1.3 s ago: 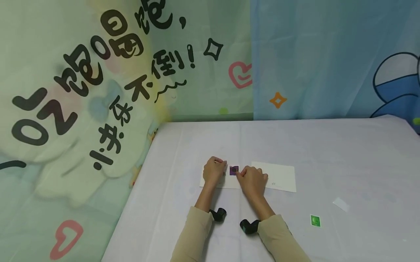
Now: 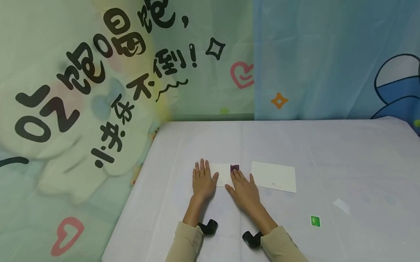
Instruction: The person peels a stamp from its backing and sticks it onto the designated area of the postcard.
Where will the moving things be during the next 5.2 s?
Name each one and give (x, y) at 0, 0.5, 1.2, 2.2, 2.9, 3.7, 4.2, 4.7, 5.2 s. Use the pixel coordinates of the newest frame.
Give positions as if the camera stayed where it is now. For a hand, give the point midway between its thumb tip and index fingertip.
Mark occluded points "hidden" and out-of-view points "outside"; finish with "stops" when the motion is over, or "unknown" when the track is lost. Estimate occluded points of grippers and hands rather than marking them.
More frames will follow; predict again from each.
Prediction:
right hand: (237, 177) (237, 172) (235, 169) (242, 177) (311, 201) (323, 220) stops

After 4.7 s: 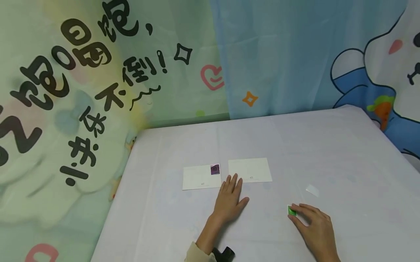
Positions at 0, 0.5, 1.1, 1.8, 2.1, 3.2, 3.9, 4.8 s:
green stamp: (292, 211) (291, 210) (290, 208) (287, 211) (281, 208) (267, 203) (265, 201) (264, 201)
left hand: (252, 185) (251, 185) (251, 187) (251, 191) (260, 198) (270, 205) (267, 202) (265, 200)
right hand: (296, 209) (295, 209) (296, 207) (295, 206) (289, 203) (277, 195) stops

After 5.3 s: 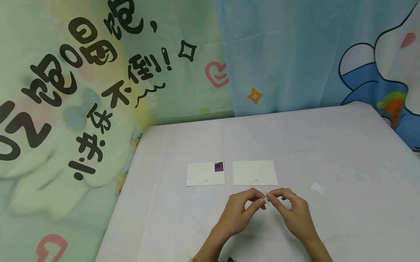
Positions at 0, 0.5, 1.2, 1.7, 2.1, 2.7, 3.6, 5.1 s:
right hand: (274, 192) (270, 194) (272, 192) (272, 196) (272, 196) (273, 197) (275, 194) (285, 191)

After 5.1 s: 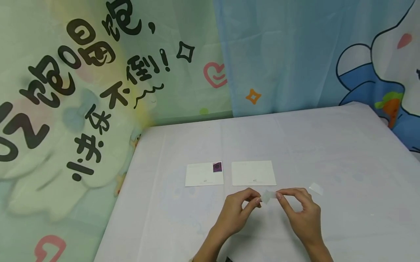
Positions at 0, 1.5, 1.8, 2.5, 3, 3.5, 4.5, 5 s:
translucent stamp backing: (272, 195) (316, 201) (316, 202) stops
right hand: (283, 191) (329, 201) (330, 201) (330, 201) (334, 199) (297, 190) (273, 199) (273, 200)

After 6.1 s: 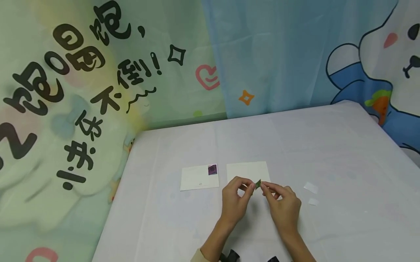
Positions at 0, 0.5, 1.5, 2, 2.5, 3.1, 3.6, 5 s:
green stamp: (258, 184) (261, 170) (262, 168) (263, 168) (262, 168) (262, 168) (262, 168) (261, 165)
left hand: (260, 182) (263, 165) (264, 163) (263, 164) (263, 164) (263, 164) (262, 161) (249, 172)
right hand: (269, 182) (273, 171) (274, 169) (274, 169) (274, 169) (275, 170) (274, 169) (265, 172)

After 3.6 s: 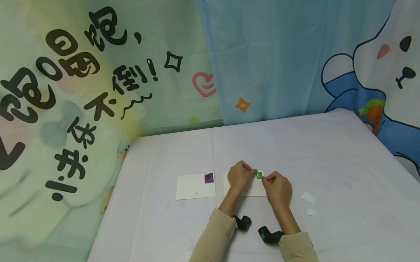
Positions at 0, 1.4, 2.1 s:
left hand: (259, 169) (246, 179) (246, 181)
right hand: (272, 177) (262, 179) (262, 174)

